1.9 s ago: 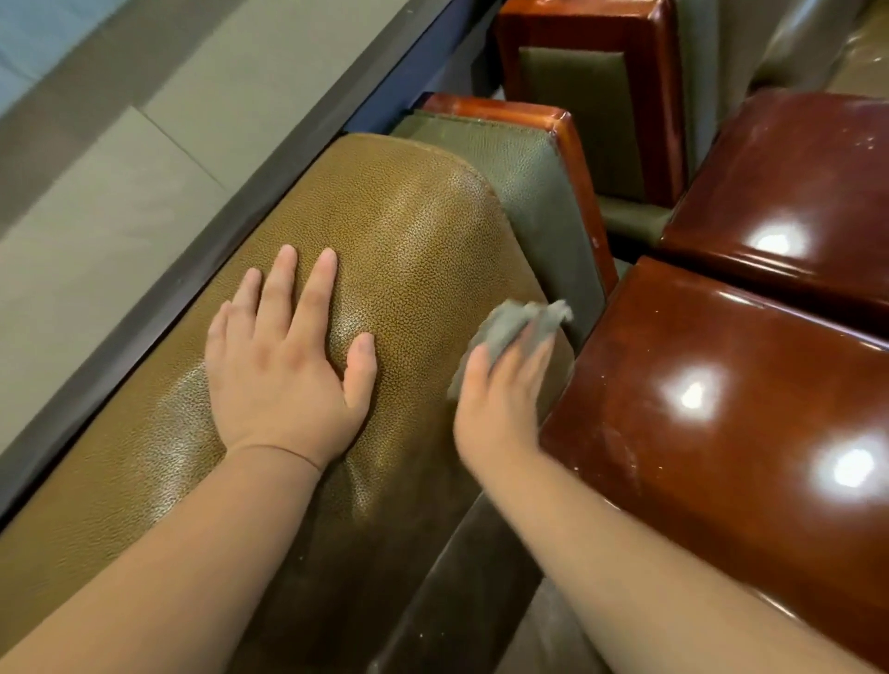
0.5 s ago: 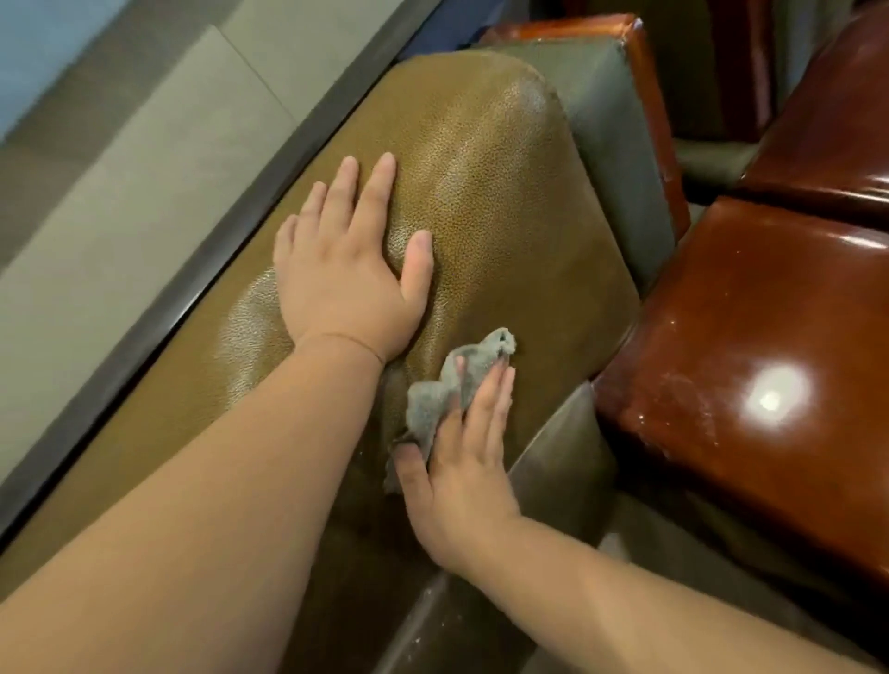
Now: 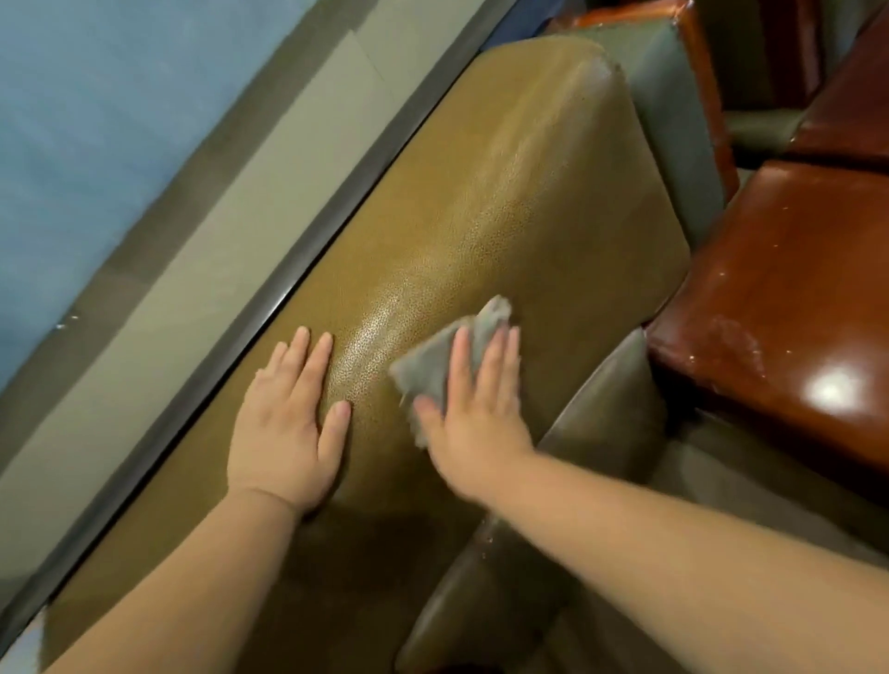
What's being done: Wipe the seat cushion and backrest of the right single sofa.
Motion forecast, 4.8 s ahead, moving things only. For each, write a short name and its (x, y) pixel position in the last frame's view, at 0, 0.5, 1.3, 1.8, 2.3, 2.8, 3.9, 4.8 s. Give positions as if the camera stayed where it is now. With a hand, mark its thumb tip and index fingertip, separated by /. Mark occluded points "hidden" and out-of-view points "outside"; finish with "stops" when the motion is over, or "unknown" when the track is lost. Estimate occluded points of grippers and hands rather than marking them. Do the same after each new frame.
small gray cleaning cloth: (447, 361) (514, 327) (495, 448) (438, 488) (404, 476) (397, 519) (429, 627) (508, 492)
left hand: (343, 401)/(325, 343) (368, 429)/(337, 351) (371, 418)/(337, 350) (391, 443)/(383, 371) (338, 459)/(338, 388) (237, 590)/(214, 523) (276, 595)/(304, 525) (459, 472)/(477, 410)
right hand: (425, 392)/(477, 327) (479, 344)/(543, 302) (458, 465)/(518, 428) (401, 515)/(458, 457) (363, 507)/(429, 444) (356, 542)/(413, 493) outside/(429, 612) (496, 511)/(510, 478)

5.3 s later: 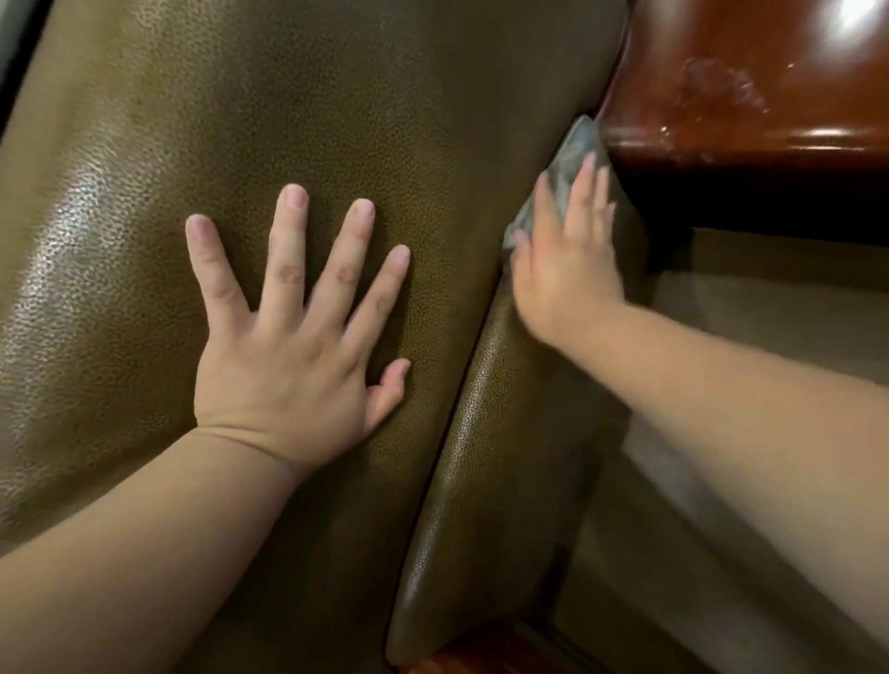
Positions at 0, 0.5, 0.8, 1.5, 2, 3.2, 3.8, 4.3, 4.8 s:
small gray cleaning cloth: (558, 181) (570, 151) (558, 165) (599, 317) (603, 359) (519, 564) (536, 438) (527, 424) outside
left hand: (407, 353)/(395, 245) (477, 342)/(456, 229) (503, 347)/(490, 238) (553, 351)/(536, 257) (559, 354)/(543, 258) (480, 647)/(453, 558) (471, 643)/(451, 556) (497, 640)/(442, 550) outside
right hand: (526, 235)/(550, 182) (542, 180)/(567, 142) (537, 195)/(556, 148) (587, 326)/(617, 277) (584, 356)/(624, 312) (486, 563)/(543, 509) (507, 462)/(537, 396) (512, 450)/(522, 388) outside

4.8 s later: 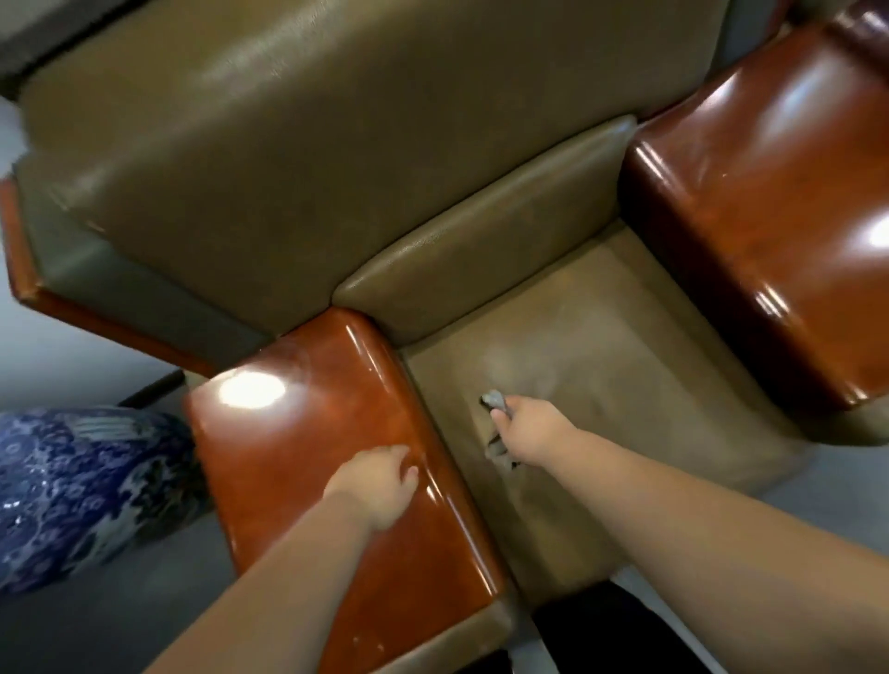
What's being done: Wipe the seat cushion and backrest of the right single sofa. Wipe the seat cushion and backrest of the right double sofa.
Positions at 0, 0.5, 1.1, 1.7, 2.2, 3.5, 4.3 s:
small gray cleaning cloth: (497, 424) (681, 543) outside hidden hidden outside outside
left hand: (413, 464)/(404, 444) (550, 555)/(521, 502) outside unknown
right hand: (494, 408)/(501, 416) (663, 527)/(671, 537) outside unknown

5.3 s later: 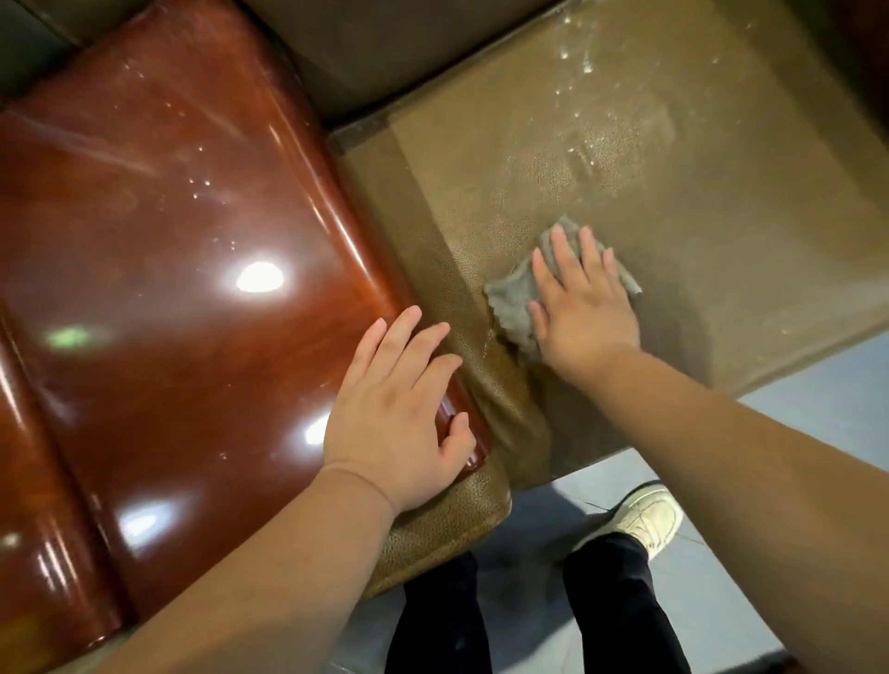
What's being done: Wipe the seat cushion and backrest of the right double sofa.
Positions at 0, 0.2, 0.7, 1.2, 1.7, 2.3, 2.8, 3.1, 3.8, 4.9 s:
small gray cleaning cloth: (549, 288) (557, 412) (622, 354) (707, 314) (790, 274) (734, 315) (769, 306) (754, 257) (784, 162) (721, 197)
left hand: (461, 415)/(452, 362) (462, 414)/(452, 364) (459, 414)/(451, 367) (463, 412)/(452, 364) (576, 332)/(525, 283) (656, 316)/(584, 284) (654, 307)/(582, 275) (643, 311)/(585, 275) (557, 312)/(513, 268) (575, 221)/(523, 190)
right hand: (539, 295)/(545, 247) (564, 429)/(531, 385) (614, 373)/(620, 323) (685, 325)/(708, 275) (780, 287)/(810, 243) (724, 338)/(715, 283) (769, 336)/(745, 279) (737, 288)/(735, 228) (771, 174)/(797, 134) (693, 245)/(676, 189)

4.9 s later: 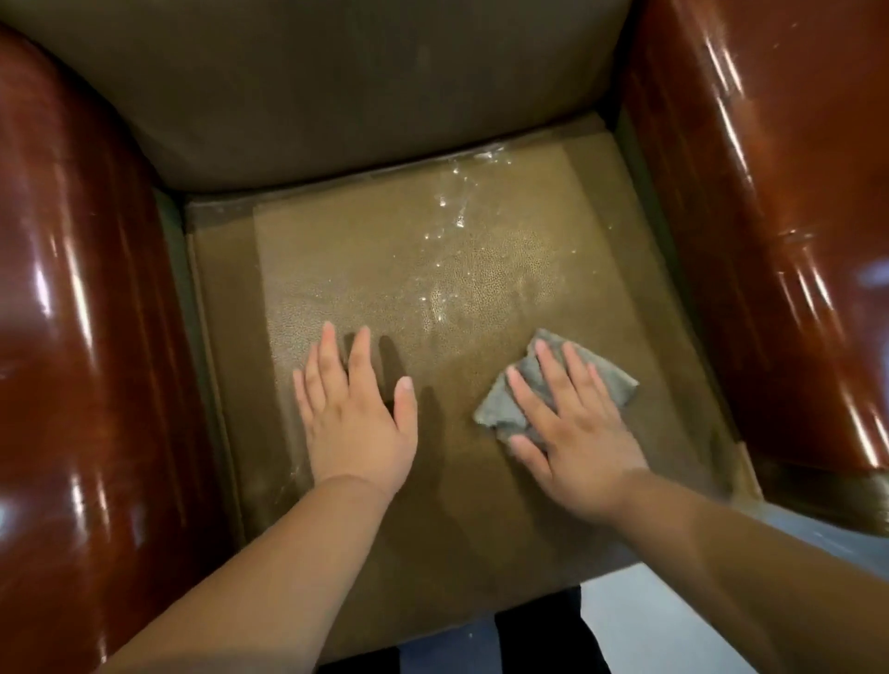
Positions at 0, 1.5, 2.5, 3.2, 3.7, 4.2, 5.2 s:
small gray cleaning cloth: (549, 389) (588, 176) (457, 219) (433, 196) (446, 288) (426, 384) (368, 215)
left hand: (401, 379)/(359, 330) (402, 293)/(366, 254) (405, 297)/(365, 257) (404, 298)/(363, 265) (387, 299)/(352, 258) (306, 387)/(253, 351) (310, 395)/(251, 358)
right hand: (513, 432)/(514, 366) (547, 184)/(569, 155) (452, 244)/(432, 208) (413, 229)/(408, 198) (440, 327)/(409, 291) (436, 419)/(392, 382) (353, 238)/(354, 201)

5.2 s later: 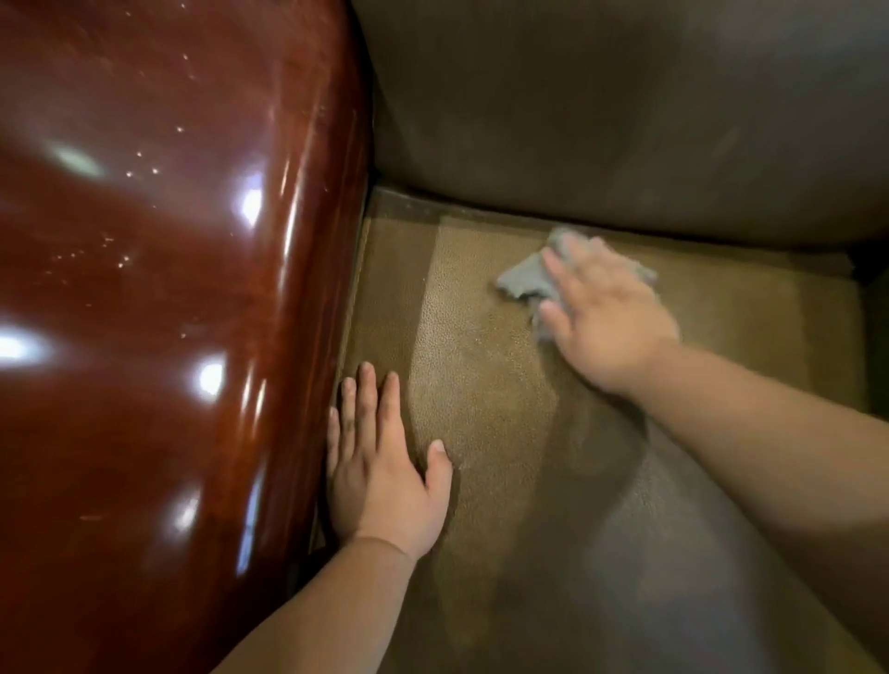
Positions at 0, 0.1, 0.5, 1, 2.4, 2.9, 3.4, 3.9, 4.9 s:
small gray cleaning cloth: (567, 278) (599, 255) (564, 249) (464, 250) (395, 345) (445, 416) (379, 470) (454, 491) (439, 432)
left hand: (429, 441)/(384, 373) (429, 441)/(384, 373) (431, 443)/(378, 373) (433, 445)/(357, 374) (432, 452)/(380, 395) (428, 502)/(393, 447) (250, 539)/(288, 410) (247, 537)/(284, 412) (232, 506)/(213, 370)
right hand: (546, 299)/(550, 252) (561, 249)/(585, 221) (535, 247)/(552, 222) (427, 279)/(435, 233) (391, 391)/(370, 344) (434, 474)/(385, 422) (375, 541)/(351, 484) (437, 548)/(418, 491) (474, 468)/(415, 432)

